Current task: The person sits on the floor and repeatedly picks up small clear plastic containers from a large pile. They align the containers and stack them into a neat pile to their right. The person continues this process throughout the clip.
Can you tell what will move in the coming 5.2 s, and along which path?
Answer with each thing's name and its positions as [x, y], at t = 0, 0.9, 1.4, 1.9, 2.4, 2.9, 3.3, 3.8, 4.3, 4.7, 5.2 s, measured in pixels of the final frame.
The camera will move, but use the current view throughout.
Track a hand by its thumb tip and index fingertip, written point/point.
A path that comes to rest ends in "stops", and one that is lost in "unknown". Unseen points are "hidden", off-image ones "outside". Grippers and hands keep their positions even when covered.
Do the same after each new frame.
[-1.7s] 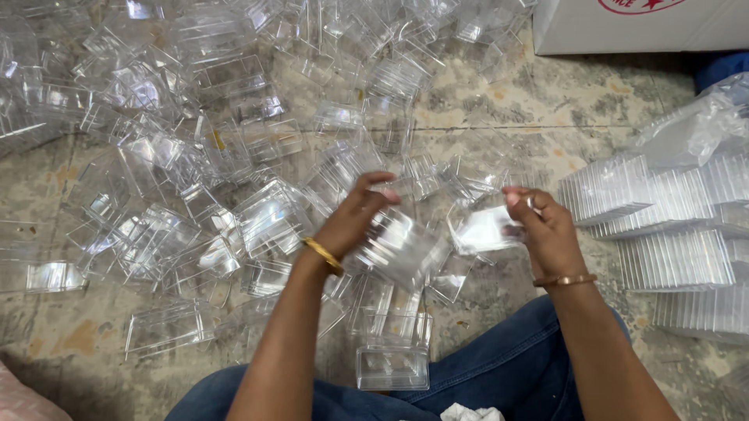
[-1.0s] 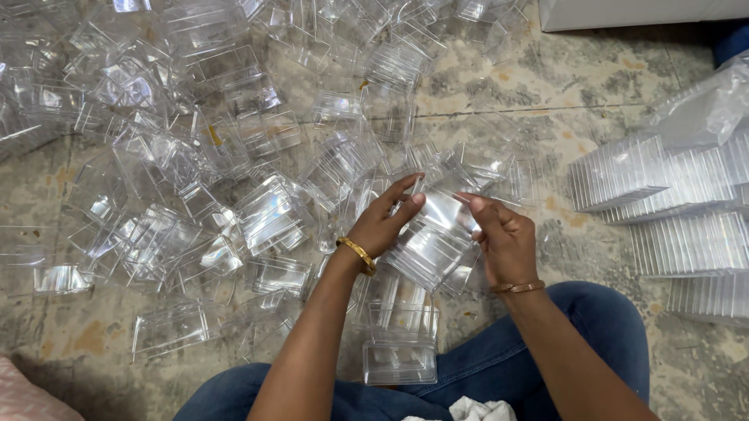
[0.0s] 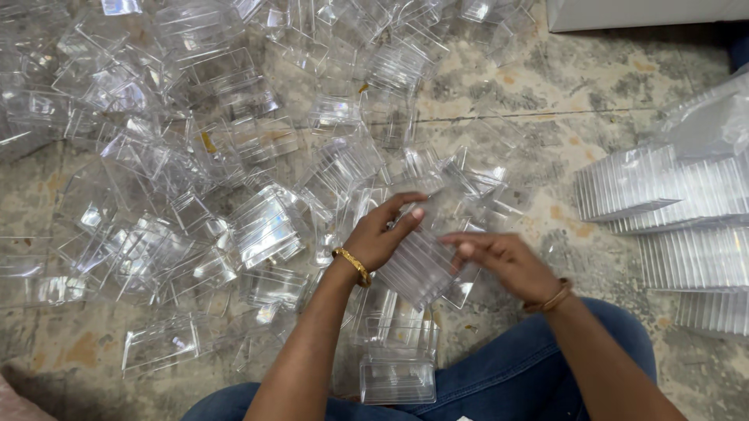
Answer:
stack of clear plastic containers: [415, 260] [407, 247] [411, 264] [391, 259] [400, 264] [404, 270] [406, 270] [411, 253] [409, 260] [402, 253] [410, 250]
clear plastic container: hidden [474, 145] [419, 222] hidden hidden hidden hidden hidden hidden hidden hidden
clear plastic container: hidden hidden [483, 188] [437, 181] hidden hidden hidden hidden hidden hidden hidden
clear plastic container: hidden hidden hidden hidden [477, 184] [464, 196] [420, 238] hidden hidden hidden hidden
clear plastic container: hidden hidden hidden hidden hidden hidden [513, 221] [503, 217] [440, 213] hidden hidden
clear plastic container: hidden hidden hidden hidden hidden hidden hidden [488, 250] [488, 250] [488, 250] [500, 238]
left hand: [420, 211]/[420, 197] [386, 195]/[388, 187] [409, 210]/[416, 195] [386, 207]/[385, 199] [394, 202]/[390, 211] [407, 208]/[404, 191] [407, 210]/[406, 204] [410, 207]/[395, 177] [422, 224]/[401, 173] [406, 209]/[396, 185] [420, 204]/[408, 175]
right hand: [461, 244]/[439, 241] [464, 154]/[478, 121] [461, 236]/[437, 225] [474, 192]/[472, 181] [491, 171]/[499, 146] [491, 199]/[485, 182] [448, 235]/[421, 225] [479, 201]/[488, 183] [469, 198]/[462, 192] [472, 222]/[488, 168] [482, 212]/[492, 195]

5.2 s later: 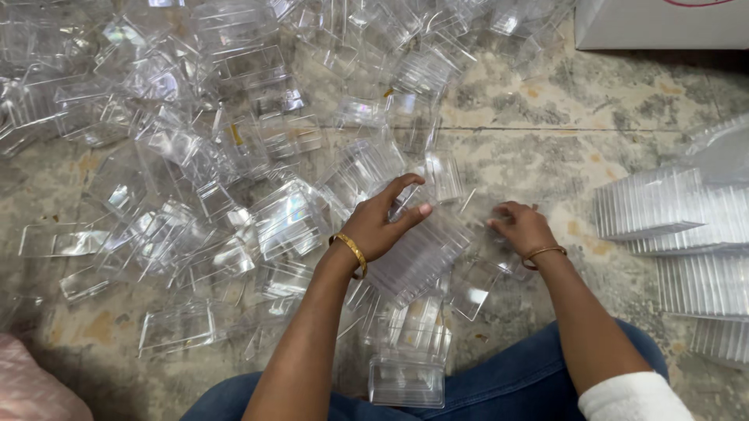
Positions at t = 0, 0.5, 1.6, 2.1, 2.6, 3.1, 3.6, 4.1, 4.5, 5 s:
stack of clear plastic containers: [417, 255] [422, 259] [438, 330] [479, 278] [612, 167] [631, 212] [715, 298] stops
clear plastic container: [506, 251] [453, 196] hidden hidden hidden hidden hidden hidden hidden hidden
clear plastic container: hidden hidden hidden hidden hidden hidden hidden [430, 267] [446, 232] [449, 259]
left hand: [429, 211]/[419, 183] [437, 216]/[432, 168] [396, 201]/[397, 199] [383, 206]/[389, 212] [367, 200]/[361, 180] [318, 256]/[320, 236] [335, 283]/[335, 278] [359, 243]/[364, 241] [389, 193]/[389, 192] [394, 217]/[415, 210]
right hand: [489, 224]/[500, 208] [486, 207]/[478, 206] [418, 310]/[441, 261] [479, 241]/[458, 249] [580, 167]/[591, 153] [588, 192]/[593, 198] [388, 277]/[393, 255] [436, 281]/[433, 235] [469, 279]/[470, 236] [457, 303]/[472, 255]

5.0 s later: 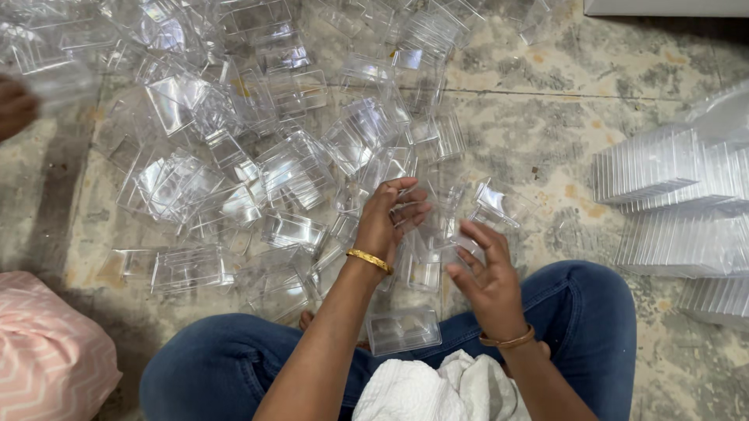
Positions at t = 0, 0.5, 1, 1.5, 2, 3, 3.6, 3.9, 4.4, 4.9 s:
stack of clear plastic containers: [412, 213] [378, 228] [395, 224] [401, 230] [336, 178] [337, 182] [392, 218] [402, 224] [427, 245] [409, 233]
short stack of clear plastic containers: [404, 331] [404, 331] [404, 331] [404, 331] [402, 328] [383, 317] stops
clear plastic container: [495, 202] [495, 202] [464, 189] [420, 237] hidden hidden hidden hidden hidden hidden
clear plastic container: hidden hidden hidden hidden [433, 248] [433, 248] [468, 209] [455, 225] [442, 241] hidden
left hand: [392, 189]/[412, 183] [337, 179]/[384, 190] [357, 184]/[397, 198] [376, 187]/[403, 199] [294, 143]/[337, 152] [297, 140]/[335, 143] [377, 168]/[384, 180] [408, 189]/[395, 188] [446, 226]/[427, 205] [415, 210]/[418, 185]
right hand: [448, 269]/[464, 225] [473, 243]/[474, 217] [481, 227]/[483, 208] [428, 260]/[425, 227] [435, 355]/[412, 303] [427, 284]/[441, 275] [494, 220]/[486, 204] [470, 238]/[468, 221] [460, 249]/[455, 240] [526, 238]/[517, 232]

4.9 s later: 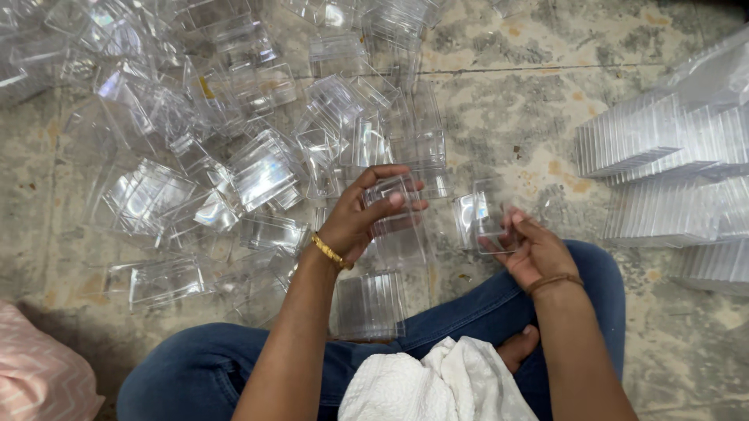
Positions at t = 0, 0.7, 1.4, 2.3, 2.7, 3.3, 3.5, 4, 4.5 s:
stack of clear plastic containers: [398, 220] [404, 231] [482, 213] [424, 235] [390, 222] [396, 259] [392, 256] [382, 238] [370, 199]
clear plastic container: [497, 216] [416, 222] hidden hidden hidden hidden hidden hidden hidden
clear plastic container: [469, 219] [469, 219] [469, 219] [469, 219] [474, 217] [426, 196] [408, 211] hidden hidden
clear plastic container: hidden hidden hidden hidden hidden hidden hidden [459, 178] [382, 156]
left hand: [401, 196]/[403, 171] [412, 207]/[411, 179] [321, 191]/[281, 139] [419, 208]/[387, 198] [374, 187]/[361, 165] [409, 199]/[405, 175] [399, 194]/[401, 172] [388, 177]/[367, 167] [337, 140]/[327, 125]
right hand: [517, 215]/[508, 210] [423, 250]/[424, 208] [490, 235]/[506, 203] [463, 242]/[458, 201] [478, 209]/[500, 186] [445, 209]/[423, 206] [444, 208]/[419, 207] [475, 166]/[472, 162] [411, 193]/[408, 188]

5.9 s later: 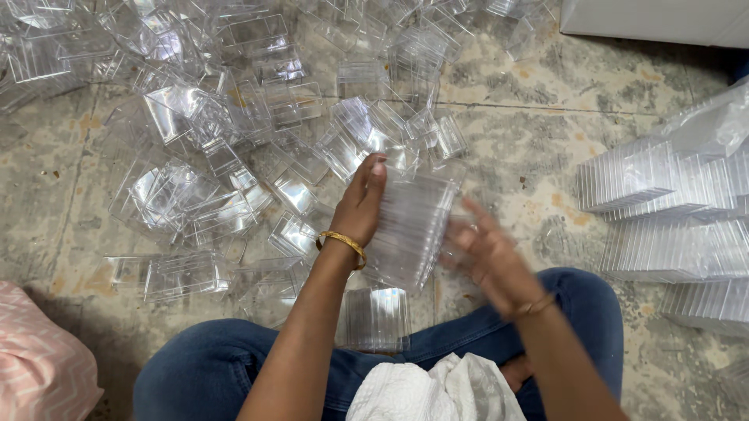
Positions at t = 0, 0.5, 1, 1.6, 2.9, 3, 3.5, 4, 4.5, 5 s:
stack of clear plastic containers: [410, 230] [430, 200] [442, 250] [377, 249] [369, 192] [371, 194] [389, 253] [409, 268] [415, 276] [399, 217]
clear plastic container: hidden hidden hidden [486, 267] [422, 293] [414, 300] hidden hidden hidden hidden
clear plastic container: hidden hidden hidden [460, 229] [460, 229] [460, 229] [461, 224] [444, 236] [440, 251] hidden
left hand: [384, 164]/[384, 153] [412, 186]/[401, 159] [413, 194]/[430, 198] [385, 193]/[373, 205] [347, 141]/[336, 152] [348, 138]/[340, 151] [416, 199]/[395, 191] [424, 234]/[423, 201] [421, 236]/[426, 211] [363, 171]/[355, 157]
right hand: [463, 232]/[462, 202] [420, 269]/[443, 216] [492, 227]/[505, 185] [494, 273]/[501, 254] [427, 304]/[427, 294] [413, 309]/[413, 299] [473, 234]/[475, 214] [462, 242]/[447, 242] [448, 262]/[436, 256] [444, 258]/[469, 216]

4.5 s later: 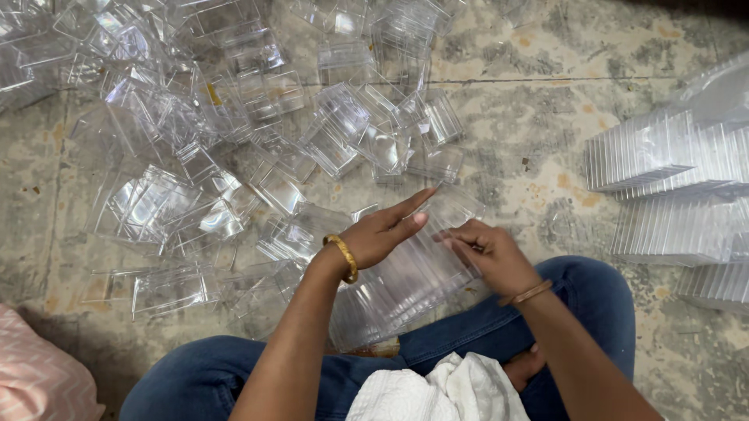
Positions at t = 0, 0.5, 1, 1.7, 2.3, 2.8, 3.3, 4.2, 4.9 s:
stack of clear plastic containers: [419, 260] [398, 201] [413, 175] [389, 185] [500, 200] [608, 191] [618, 183] [631, 183] [631, 183]
left hand: [423, 218]/[428, 191] [359, 156]/[351, 140] [368, 164]/[347, 158] [317, 163]/[372, 132] [347, 171]/[369, 167] [218, 198]/[197, 193] [322, 167]/[301, 151] [307, 239]/[296, 244] [289, 267]/[274, 268]
right hand: [453, 242]/[441, 237] [450, 237]/[475, 193] [447, 229]/[470, 201] [415, 268]/[415, 237] [530, 205]/[503, 191] [635, 228]/[594, 227] [579, 198]/[601, 181] [405, 213]/[395, 203] [452, 220]/[442, 205]

